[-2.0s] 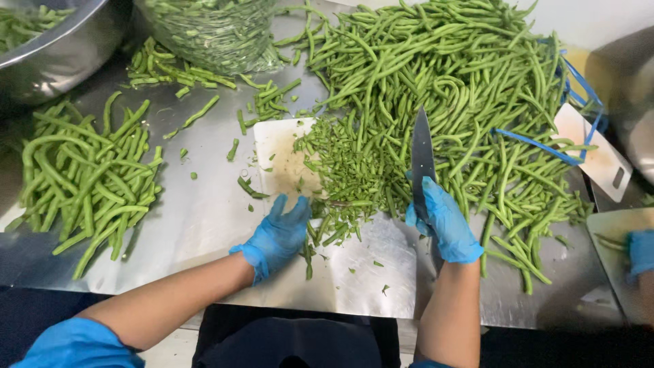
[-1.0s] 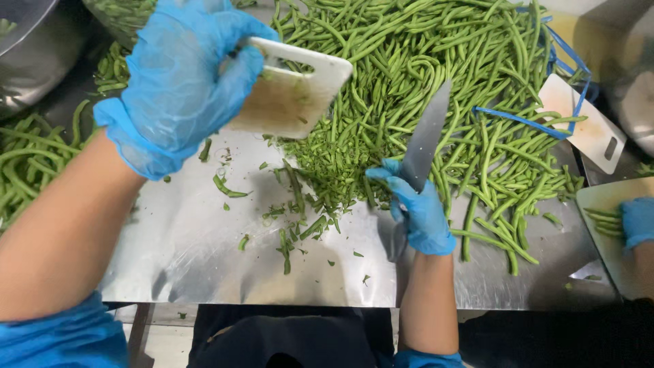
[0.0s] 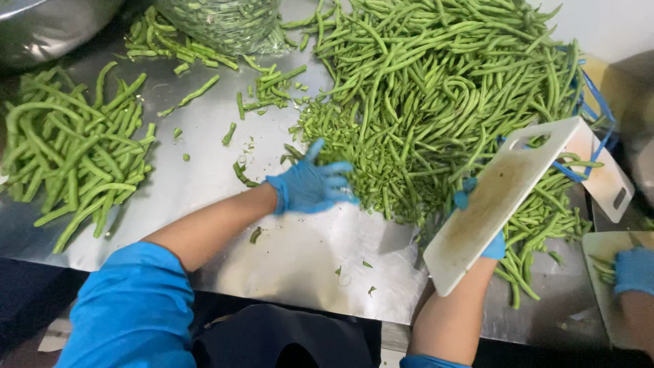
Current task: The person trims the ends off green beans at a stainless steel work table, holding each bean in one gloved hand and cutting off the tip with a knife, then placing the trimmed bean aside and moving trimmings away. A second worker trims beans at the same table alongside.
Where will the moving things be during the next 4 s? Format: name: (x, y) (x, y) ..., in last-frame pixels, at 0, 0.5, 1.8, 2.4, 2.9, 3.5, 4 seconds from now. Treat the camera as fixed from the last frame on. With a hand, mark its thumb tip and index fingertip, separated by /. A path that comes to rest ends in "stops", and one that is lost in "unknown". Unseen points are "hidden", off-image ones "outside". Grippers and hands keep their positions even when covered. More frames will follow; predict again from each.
kitchen knife: hidden hidden (505, 186) (311, 250) (353, 201) (397, 184) (415, 164)
stained white cutting board: (496, 202) (490, 207) (441, 189) (331, 222) (333, 205) (326, 247) (326, 247)
heap of bean trimmings: (332, 138) (292, 111) (292, 111) (278, 98) (265, 98) (255, 91) (262, 100)
left hand: (333, 204)/(350, 203) (334, 231)/(347, 216) (267, 232)/(305, 201) (257, 128)/(258, 83) (287, 214)/(310, 196) (315, 85)/(323, 75) (324, 96)/(322, 92)
right hand: (486, 180)/(482, 176) (478, 180)/(473, 176) (468, 193)/(467, 192) (342, 248)/(341, 242) (360, 229)/(371, 221) (383, 189)/(370, 194) (410, 160)/(392, 158)

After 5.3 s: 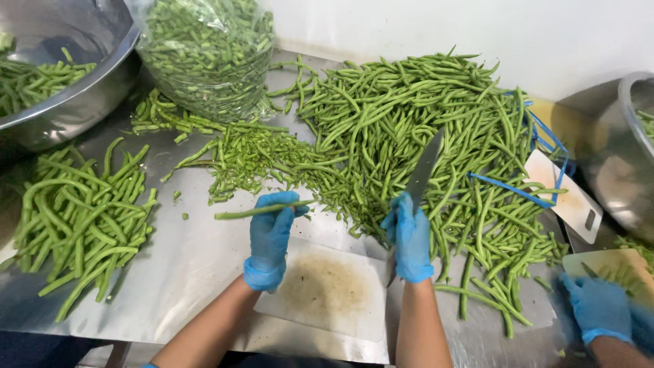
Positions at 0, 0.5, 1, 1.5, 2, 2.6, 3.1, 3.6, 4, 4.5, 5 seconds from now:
kitchen knife: (415, 194) (354, 222) (363, 230) (408, 227) (378, 233) (379, 222) (365, 222) (354, 238) (367, 238) (367, 235) (345, 281)
small bunch of green beans: (262, 210) (299, 243) (340, 246) (315, 175) (327, 221) (327, 230) (320, 224) (327, 227) (296, 221) (67, 212) hidden
left hand: (290, 209)/(288, 199) (310, 232)/(320, 226) (364, 217)/(376, 216) (322, 185)/(328, 184) (335, 226)/(333, 222) (335, 223)/(336, 223) (316, 213)/(318, 212) (334, 228)/(338, 223) (295, 209)/(302, 204) (108, 216)/(50, 179) (340, 224)/(359, 215)
right hand: (392, 197)/(379, 207) (348, 221)/(338, 238) (359, 234)/(348, 254) (406, 233)/(387, 230) (376, 230)/(362, 246) (381, 220)/(355, 235) (366, 227)/(349, 239) (337, 254)/(338, 251) (350, 251)/(352, 264) (360, 253)/(366, 241) (347, 300)/(349, 290)

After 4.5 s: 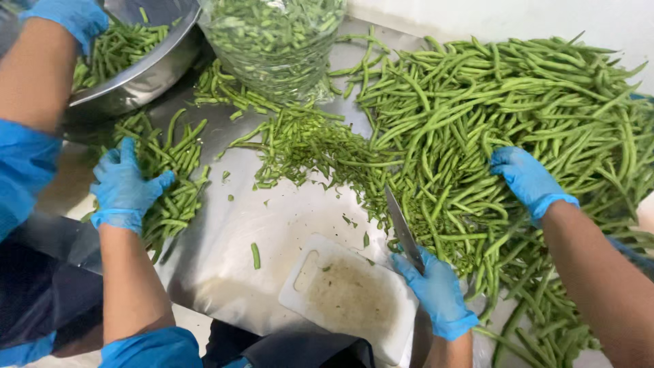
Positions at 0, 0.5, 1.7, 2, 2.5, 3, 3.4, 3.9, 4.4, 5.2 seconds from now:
kitchen knife: (408, 243) (372, 287) (424, 240) (435, 240) (397, 249) (435, 247) (455, 244) (441, 240) (438, 239) (441, 233)
handful of green beans: hidden hidden (397, 254) (375, 228) (367, 243) (391, 132) (407, 189) (398, 233) (381, 215) (410, 142)
left hand: (171, 176)/(127, 137) (380, 227)/(402, 222) (391, 262)/(402, 250) (375, 231)/(375, 224) (366, 221)/(387, 210) (395, 137)/(399, 119) (406, 197)/(409, 190) (398, 237)/(403, 229) (380, 204)/(385, 204) (409, 149)/(420, 137)
right hand: (396, 261)/(405, 247) (370, 309)/(375, 296) (425, 249)/(402, 254) (433, 247)/(407, 257) (405, 261)/(383, 275) (433, 255)/(415, 239) (447, 252)/(465, 232) (440, 244)/(412, 246) (429, 244)/(405, 252) (435, 242)/(438, 227)

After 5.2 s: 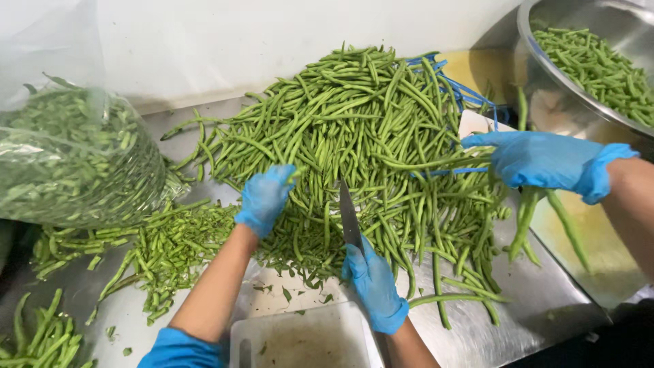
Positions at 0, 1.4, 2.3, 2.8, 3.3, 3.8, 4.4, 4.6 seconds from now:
kitchen knife: (353, 237) (350, 245) (363, 230) (358, 240) (366, 239) (333, 251) (350, 240) (350, 238)
handful of green beans: (288, 178) (295, 249) (304, 220) (321, 261) (255, 249) (309, 255) (256, 150) (260, 163)
left hand: (292, 184)/(293, 169) (281, 239)/(286, 230) (297, 234)/(297, 222) (310, 268)/(312, 252) (261, 246)/(272, 235) (305, 240)/(314, 239) (267, 156)/(268, 136) (275, 164)/(267, 155)
right hand: (351, 249)/(349, 233) (349, 248)/(333, 270) (358, 241)/(355, 231) (359, 241)/(345, 262) (363, 241)/(348, 230) (336, 259)/(322, 278) (345, 249)/(332, 246) (344, 250)/(332, 245)

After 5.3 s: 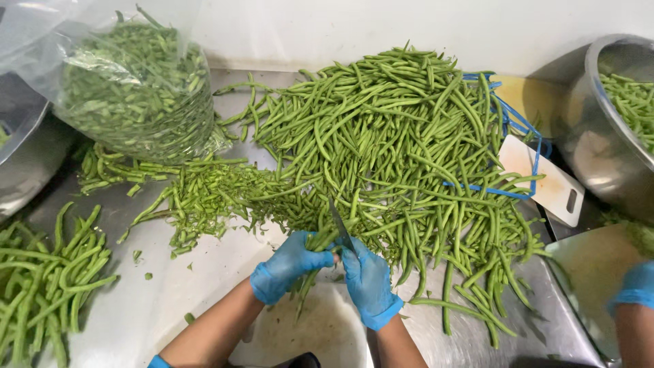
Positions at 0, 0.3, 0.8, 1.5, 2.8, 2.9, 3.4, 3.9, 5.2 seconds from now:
kitchen knife: (344, 237) (368, 232) (347, 242) (374, 216) (347, 232) (355, 226) (359, 229) (356, 239) (341, 238)
handful of green beans: (320, 245) (311, 239) (287, 237) (329, 224) hidden hidden hidden hidden hidden
few long green beans: hidden hidden hidden hidden (321, 145) (322, 156) (329, 251) (325, 259) (319, 253)
left hand: (335, 262)/(337, 252) (320, 247)/(321, 240) (292, 229)/(294, 231) (337, 240)/(343, 233) (333, 143)/(326, 143) (326, 166)/(324, 160) (310, 266)/(319, 248) (306, 273)/(312, 257) (310, 265)/(320, 249)
right hand: (347, 251)/(342, 244) (369, 238)/(349, 250) (346, 254)/(340, 236) (352, 232)/(343, 240) (342, 247)/(339, 247) (350, 242)/(346, 240) (359, 242)/(351, 247) (360, 238)/(337, 257) (349, 250)/(338, 250)

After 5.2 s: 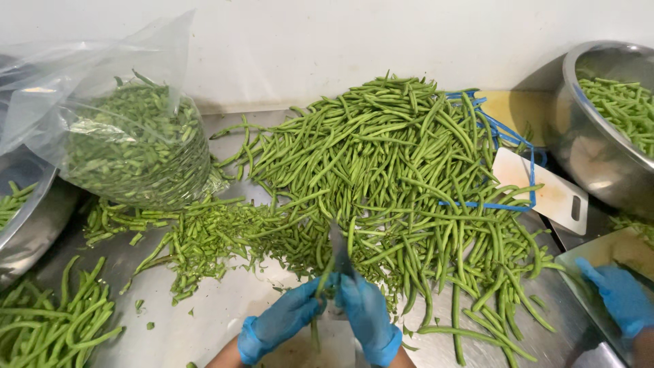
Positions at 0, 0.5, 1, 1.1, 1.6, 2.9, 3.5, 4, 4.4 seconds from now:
kitchen knife: (343, 266) (383, 254) (379, 250) (368, 252) (362, 269) (316, 296) (332, 273) (331, 272) (325, 275)
few long green beans: (323, 284) (318, 170) (304, 257) (304, 283) (324, 289) (279, 296) (38, 341) hidden hidden
left hand: (314, 297)/(324, 279) (330, 172)/(326, 155) (287, 274)/(297, 250) (278, 302)/(292, 277) (304, 305)/(308, 294) (296, 312)/(298, 315) (75, 331)/(17, 323) (269, 185)/(262, 149) (295, 187)/(277, 140)
right hand: (353, 278)/(342, 279) (576, 265)/(543, 247) (427, 260)/(415, 248) (374, 264)/(363, 253) (371, 259)/(350, 286) (322, 304)/(322, 327) (337, 286)/(329, 302) (338, 284)/(333, 297) (346, 277)/(343, 287)

